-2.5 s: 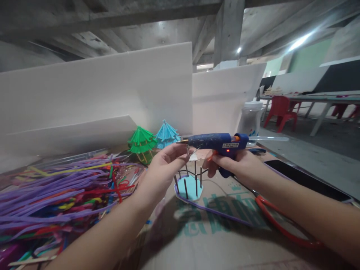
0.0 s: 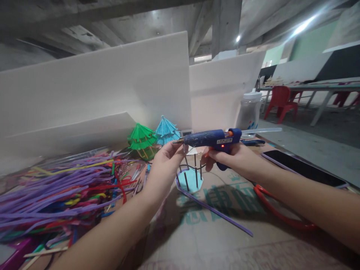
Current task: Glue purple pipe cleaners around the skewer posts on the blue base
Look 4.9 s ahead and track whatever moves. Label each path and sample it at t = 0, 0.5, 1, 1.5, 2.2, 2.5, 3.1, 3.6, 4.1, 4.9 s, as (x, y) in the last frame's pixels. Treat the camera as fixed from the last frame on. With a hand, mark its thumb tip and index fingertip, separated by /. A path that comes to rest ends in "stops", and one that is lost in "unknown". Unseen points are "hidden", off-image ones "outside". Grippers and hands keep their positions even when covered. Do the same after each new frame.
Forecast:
blue hot glue gun: (215, 140) (215, 139) (223, 131) (217, 136) (218, 138) (214, 141) (220, 132) (219, 132) (214, 143) (218, 143)
left hand: (189, 143)/(188, 144) (190, 146)/(185, 147) (190, 144)/(185, 152) (190, 144)/(190, 146) (193, 150)/(193, 151) (196, 152)/(193, 157) (190, 146)/(187, 152) (225, 194)/(231, 186) (195, 158)/(194, 154) (187, 158)/(189, 161)
right hand: (205, 157)/(205, 159) (205, 154)/(207, 158) (210, 146)/(211, 152) (208, 152)/(207, 155) (207, 149)/(209, 154) (206, 152)/(208, 156) (209, 144)/(209, 152) (209, 146)/(209, 152) (205, 157)/(207, 163) (208, 154)/(208, 163)

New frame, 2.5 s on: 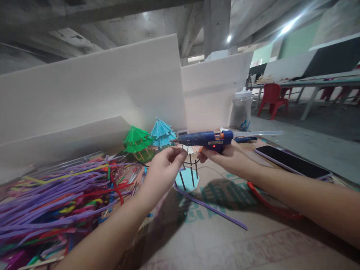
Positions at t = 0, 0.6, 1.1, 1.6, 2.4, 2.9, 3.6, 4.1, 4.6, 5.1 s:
blue hot glue gun: (207, 140) (211, 131) (211, 131) (206, 141) (210, 142) (211, 133) (204, 145) (213, 134) (211, 124) (244, 172)
left hand: (189, 152)/(188, 157) (184, 146)/(182, 152) (217, 190)/(222, 182) (189, 158)/(188, 154) (181, 158)/(182, 161) (186, 148)/(183, 150) (194, 153)/(189, 159) (197, 156)/(194, 162) (164, 146)/(166, 153) (178, 194)/(181, 189)
right hand: (200, 151)/(201, 154) (202, 143)/(203, 151) (202, 145)/(202, 151) (199, 156)/(200, 162) (201, 153)/(201, 161) (201, 147)/(204, 155) (195, 162)/(198, 170) (201, 147)/(205, 160) (206, 132)/(204, 132) (229, 183)/(222, 177)

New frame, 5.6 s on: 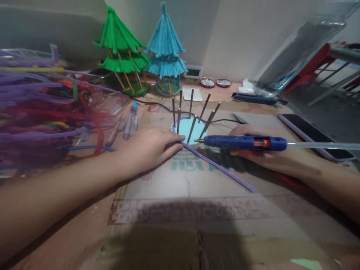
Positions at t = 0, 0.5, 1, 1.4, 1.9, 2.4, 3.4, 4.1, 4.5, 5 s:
blue hot glue gun: (245, 143) (236, 151) (243, 146) (244, 144) (244, 143) (243, 143) (269, 110) (205, 84) (206, 84) (210, 78)
right hand: (229, 152)/(233, 149) (224, 162)/(226, 151) (230, 155)/(236, 149) (231, 152)/(240, 148) (230, 151)/(241, 148) (228, 150)/(240, 147) (256, 120)/(252, 128) (201, 94)/(206, 91) (211, 96)/(213, 93) (213, 91)/(213, 90)

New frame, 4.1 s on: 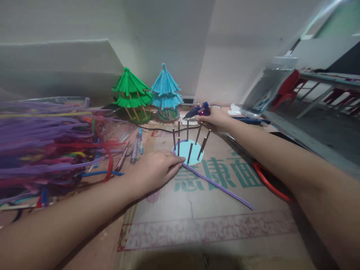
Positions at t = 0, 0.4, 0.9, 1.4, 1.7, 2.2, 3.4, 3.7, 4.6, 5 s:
blue hot glue gun: (199, 111) (199, 110) (202, 106) (209, 86) (209, 85) (202, 105) (202, 112) stops
purple pipe cleaner: (197, 174) (197, 173) (197, 173) (197, 175) (197, 175) (197, 175) (196, 167) (195, 162) (196, 160) (196, 164)
left hand: (181, 165)/(184, 162) (181, 165)/(184, 162) (181, 165)/(184, 162) (172, 105)/(187, 96) (175, 101)/(192, 91) (165, 124)/(168, 121) (176, 154)/(176, 136) (181, 152)/(183, 128) (188, 153)/(191, 127) (186, 158)/(193, 131)
right hand: (196, 119)/(200, 116) (205, 120)/(206, 117) (206, 116)/(206, 115) (208, 102)/(206, 101) (210, 100)/(206, 99) (208, 115)/(205, 111) (214, 169)/(215, 173) (213, 161)/(211, 163) (212, 153)/(207, 148) (210, 157)/(204, 150)

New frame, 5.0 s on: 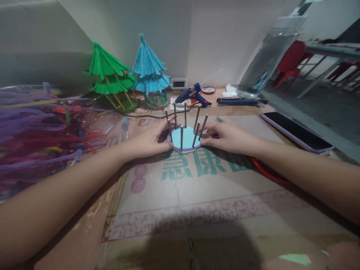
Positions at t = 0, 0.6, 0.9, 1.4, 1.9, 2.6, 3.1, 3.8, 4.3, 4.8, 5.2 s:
left hand: (174, 146)/(181, 116) (174, 147)/(180, 117) (175, 147)/(180, 118) (175, 144)/(178, 118) (177, 144)/(178, 119) (176, 151)/(176, 145) (175, 151)/(177, 151) stops

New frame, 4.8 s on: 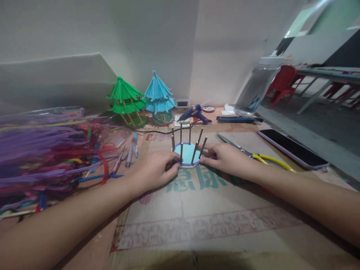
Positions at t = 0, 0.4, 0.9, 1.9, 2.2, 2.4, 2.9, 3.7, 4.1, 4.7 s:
blue base with skewer posts: (187, 154) (187, 154) (186, 154) (184, 148) (183, 147) (183, 148) (183, 148) (187, 152) (188, 154) (188, 155)
left hand: (177, 165)/(180, 164) (178, 164)/(179, 164) (179, 165)/(179, 167) (170, 153)/(170, 154) (170, 152)/(168, 150) (172, 155)/(171, 153) (178, 159)/(179, 157) (178, 163)/(179, 162) (176, 163)/(177, 163) (178, 163)/(176, 164)
right hand: (200, 160)/(199, 155) (199, 160)/(197, 151) (200, 161)/(196, 153) (200, 159)/(198, 151) (205, 147)/(200, 147) (203, 151)/(198, 148) (200, 155)/(193, 155) (209, 148)/(205, 147) (210, 148)/(205, 150) (211, 150)/(205, 153)

